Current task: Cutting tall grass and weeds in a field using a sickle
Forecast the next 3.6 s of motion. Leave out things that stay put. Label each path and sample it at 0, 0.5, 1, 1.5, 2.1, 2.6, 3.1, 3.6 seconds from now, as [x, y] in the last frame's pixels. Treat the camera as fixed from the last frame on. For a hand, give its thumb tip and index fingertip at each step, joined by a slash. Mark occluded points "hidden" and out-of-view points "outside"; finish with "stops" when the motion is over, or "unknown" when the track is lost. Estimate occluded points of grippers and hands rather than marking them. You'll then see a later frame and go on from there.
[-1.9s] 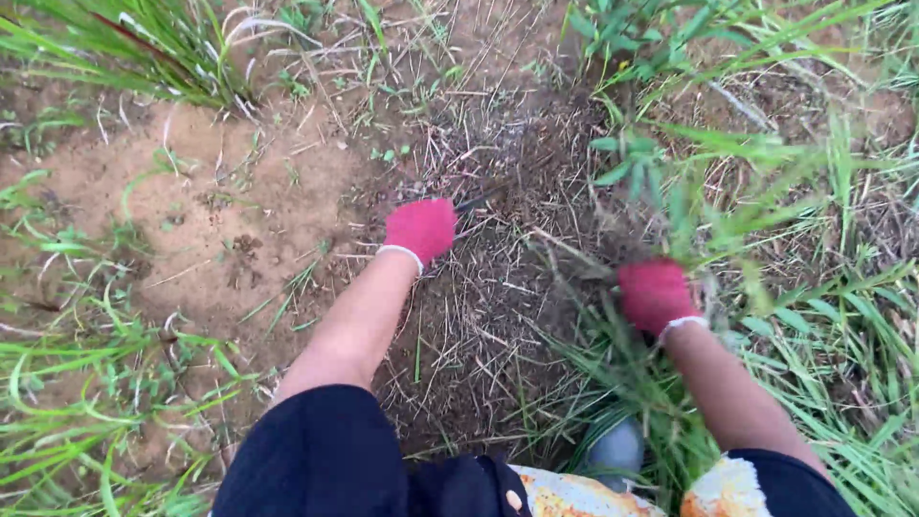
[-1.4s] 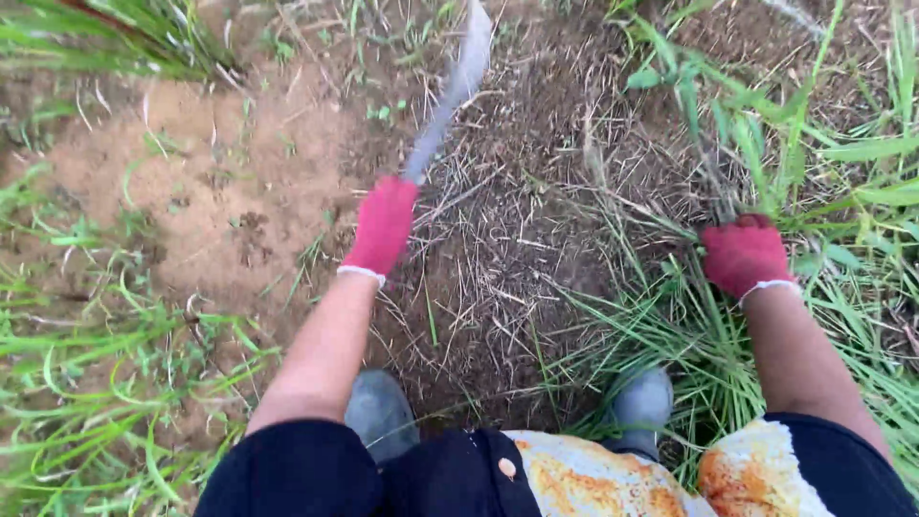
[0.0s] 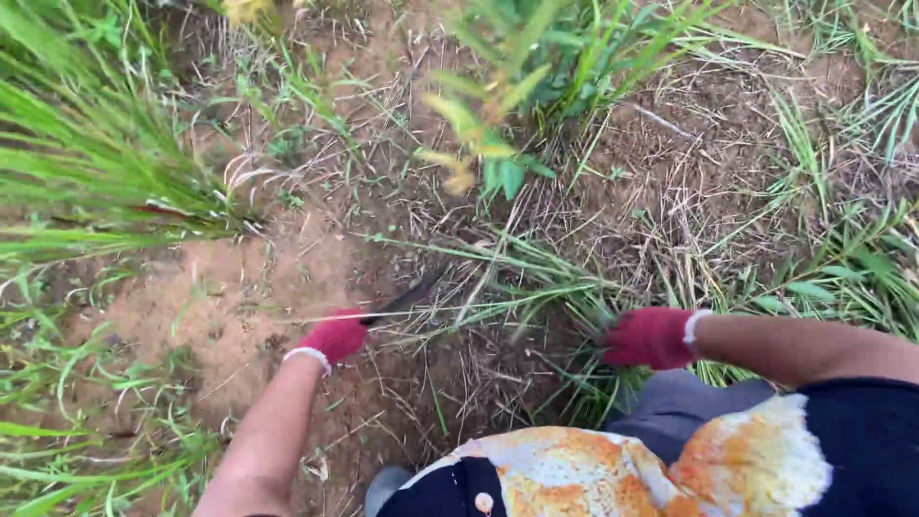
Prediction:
curved metal sickle: [406, 299] [419, 210] [585, 136] [586, 140] [706, 80] [767, 168] [585, 171] [556, 166]
bundle of cut grass: [553, 302] [749, 202] stops
left hand: [359, 326]/[355, 331] [390, 260]/[383, 268] [543, 177]/[531, 183] [546, 186]/[530, 197] [609, 158]/[591, 163] [609, 196]/[599, 197] [546, 198]/[536, 218] [535, 214]/[517, 226]
right hand: [620, 356]/[607, 354] [534, 196]/[525, 190] [586, 224]/[589, 221] [610, 228]/[602, 224] [606, 239]/[598, 235] [600, 249]/[601, 249] [639, 279]/[632, 271] [643, 150]/[640, 170]

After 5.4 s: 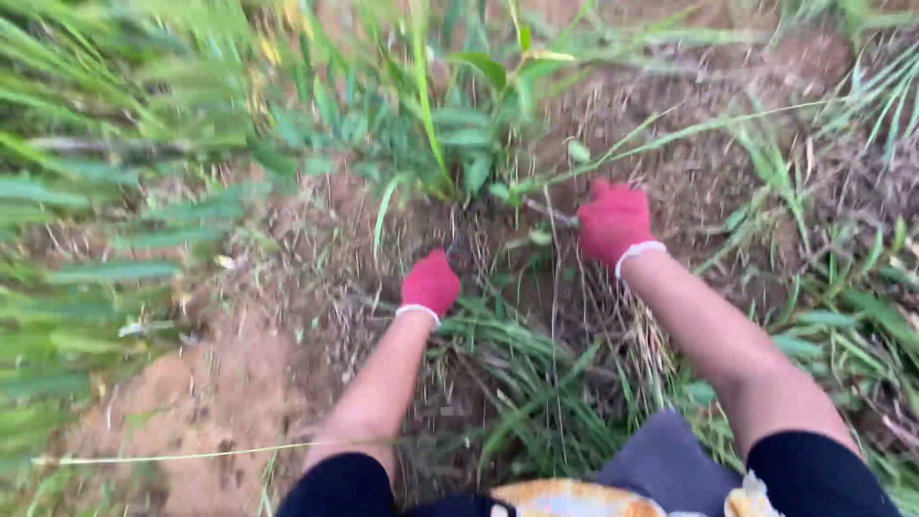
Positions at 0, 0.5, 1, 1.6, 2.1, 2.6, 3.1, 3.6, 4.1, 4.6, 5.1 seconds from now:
curved metal sickle: [454, 234] [468, 227] [449, 256] [447, 270] [498, 157] [459, 258] [446, 274] [415, 288] [470, 265] [405, 203] [421, 188]
bundle of cut grass: [538, 373] [538, 373] [538, 373] [538, 373] [538, 373] [570, 379] [821, 321] hidden hidden hidden hidden
tall leafy branch with yellow flowers: [215, 158] [215, 158] [215, 158] [215, 158] [215, 158] [215, 158] [215, 158] [384, 90] [531, 47] [654, 140] [681, 131]
left hand: [449, 260]/[446, 266] [442, 277]/[440, 285] [419, 320]/[418, 318] [427, 300]/[419, 316] [451, 244]/[443, 249] [416, 298]/[413, 317] [383, 321]/[386, 313] [395, 328]/[376, 344] [446, 333]/[447, 325] [396, 262]/[391, 269] [421, 236]/[416, 237]
right hand: [581, 213]/[592, 206] [613, 143]/[603, 120] [551, 270]/[559, 274] [540, 282]/[554, 281] [751, 299]/[777, 314] [594, 375]/[579, 367] [830, 320]/[877, 308] [298, 139]/[270, 145] [507, 149]/[526, 127] [579, 176]/[592, 179] [595, 121]/[604, 128]

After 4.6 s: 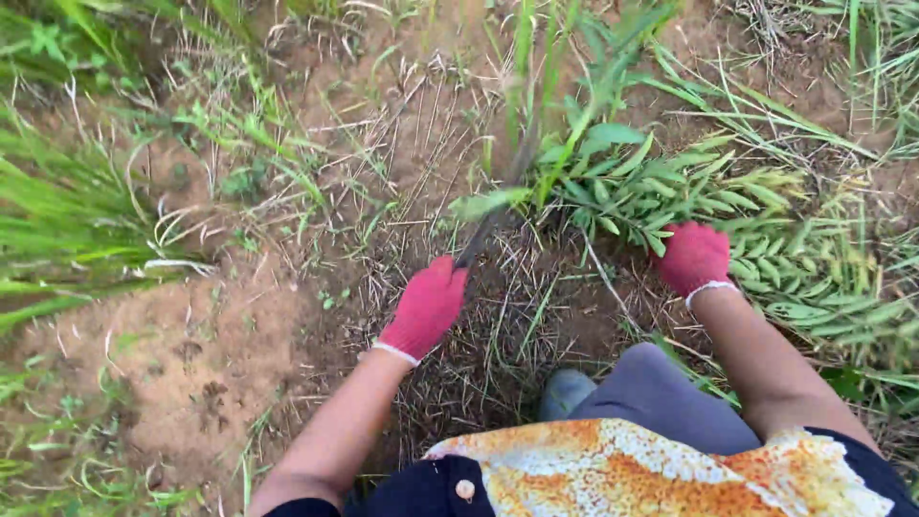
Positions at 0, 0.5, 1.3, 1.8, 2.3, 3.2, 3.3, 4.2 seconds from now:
curved metal sickle: [491, 218] [502, 202] [516, 182] [537, 44] [500, 90] [526, 158] [562, 75] [479, 84]
tall leafy branch with yellow flowers: [740, 230] [762, 228] [768, 233] [770, 205] [761, 207] hidden hidden hidden
left hand: [463, 275]/[455, 281] [486, 250]/[479, 248] [475, 257]/[472, 266] [522, 150]/[518, 161] [515, 184]/[507, 190] [477, 221]/[478, 223] [499, 168]/[503, 165] [493, 208]/[478, 208]
right hand: [660, 242]/[669, 247] [692, 191]/[694, 199] [584, 169]/[582, 182] [572, 161]/[589, 170] [581, 164]/[590, 171] [561, 219]/[571, 225] [558, 217]/[565, 223] [584, 190]/[585, 203]

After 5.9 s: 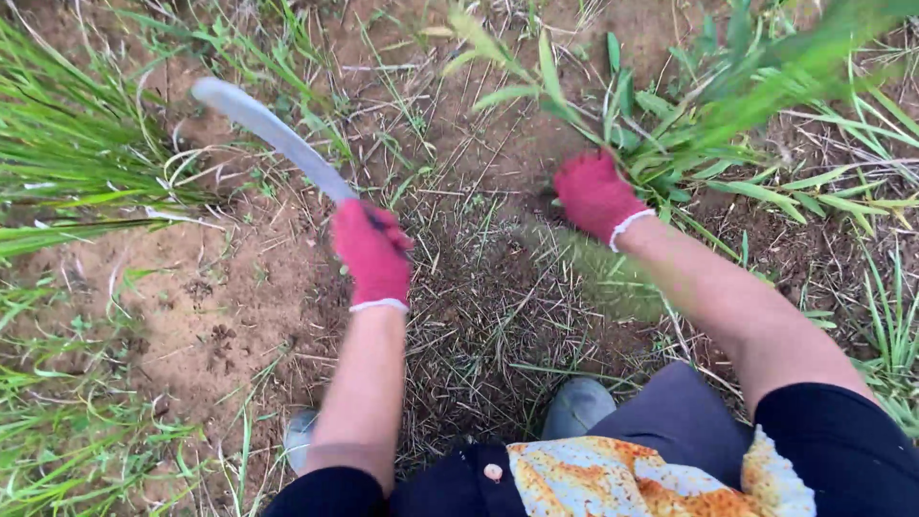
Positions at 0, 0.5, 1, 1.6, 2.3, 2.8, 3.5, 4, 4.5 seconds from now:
curved metal sickle: [276, 134] [324, 156] [519, 209] [534, 263] [446, 76] [539, 209] [578, 150] [563, 226] [414, 27]
clump of long grass blades: [704, 129] [752, 203] [765, 230] [774, 240] [742, 297] [755, 309] [754, 318] [757, 320] [818, 442]
left hand: [381, 219]/[388, 220] [421, 221]/[426, 230] [477, 277]/[474, 291] [524, 320]/[516, 334] [510, 205]/[521, 238] [498, 226]/[490, 239] [504, 202]/[483, 206] [509, 271]/[506, 271] [424, 102]/[442, 130]
right hand: [587, 197]/[591, 177] [649, 195]/[651, 187] [651, 212]/[657, 203] [650, 209]/[659, 203] [607, 244]/[615, 251] [610, 253]/[617, 261] [619, 254]/[625, 263] [616, 270]/[625, 276] [683, 364]/[693, 363]

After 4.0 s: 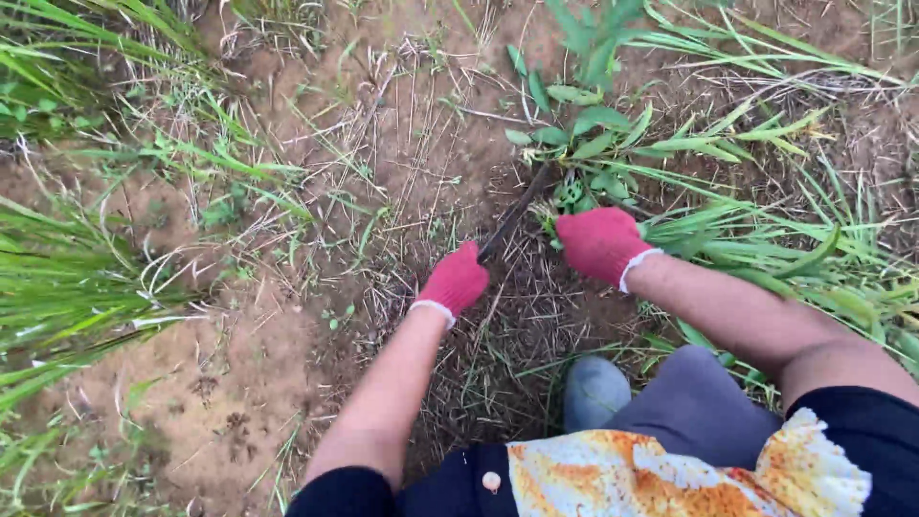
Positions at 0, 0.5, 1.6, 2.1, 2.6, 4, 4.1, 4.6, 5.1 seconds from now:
curved metal sickle: [514, 213] [304, 76] [499, 175] [508, 89] [567, 142] [477, 209] [487, 188] [489, 130] [494, 22]
clump of long grass blades: [696, 241] [782, 334] [751, 326] stops
leafy green weed stalk: [596, 72] [596, 72] [737, 223] [777, 231] [784, 209] [774, 218] [784, 199] [779, 200] [774, 231]
left hand: [478, 269]/[476, 270] [334, 137]/[360, 157] [478, 194]/[474, 204] [495, 173]/[499, 205] [522, 182]/[513, 193] [430, 257]/[427, 264] [432, 256]/[432, 253] [462, 211]/[454, 212] [506, 111]/[500, 111]
right hand: [572, 238]/[582, 241] [656, 304]/[665, 300] [592, 178]/[596, 191] [606, 203]/[618, 216] [587, 201]/[601, 171] [607, 202]/[613, 206] [605, 199]/[610, 201] [593, 211]/[600, 217] [602, 230]/[621, 237]

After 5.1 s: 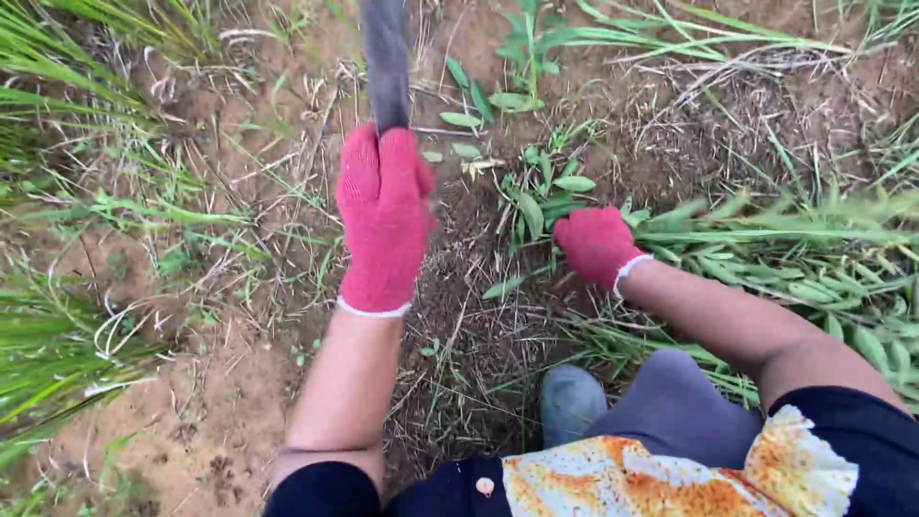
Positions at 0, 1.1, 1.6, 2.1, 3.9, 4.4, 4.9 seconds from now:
curved metal sickle: [385, 57] [473, 231] [483, 191] [495, 244] [561, 186] [526, 154] [508, 118]
leafy green weed stalk: [711, 233] [686, 286] [718, 337] stops
left hand: [414, 144]/[411, 144] [440, 286]/[443, 284] [459, 271]/[461, 266] [455, 313]/[451, 313] [515, 246]/[520, 230] [480, 216]/[509, 184] [485, 178]/[494, 160]
right hand: [561, 235]/[580, 240] [663, 270]/[680, 231] [566, 195]/[577, 199] [596, 192]/[598, 198] [661, 201]/[668, 193] [652, 76]/[657, 67] [636, 88]/[649, 80]

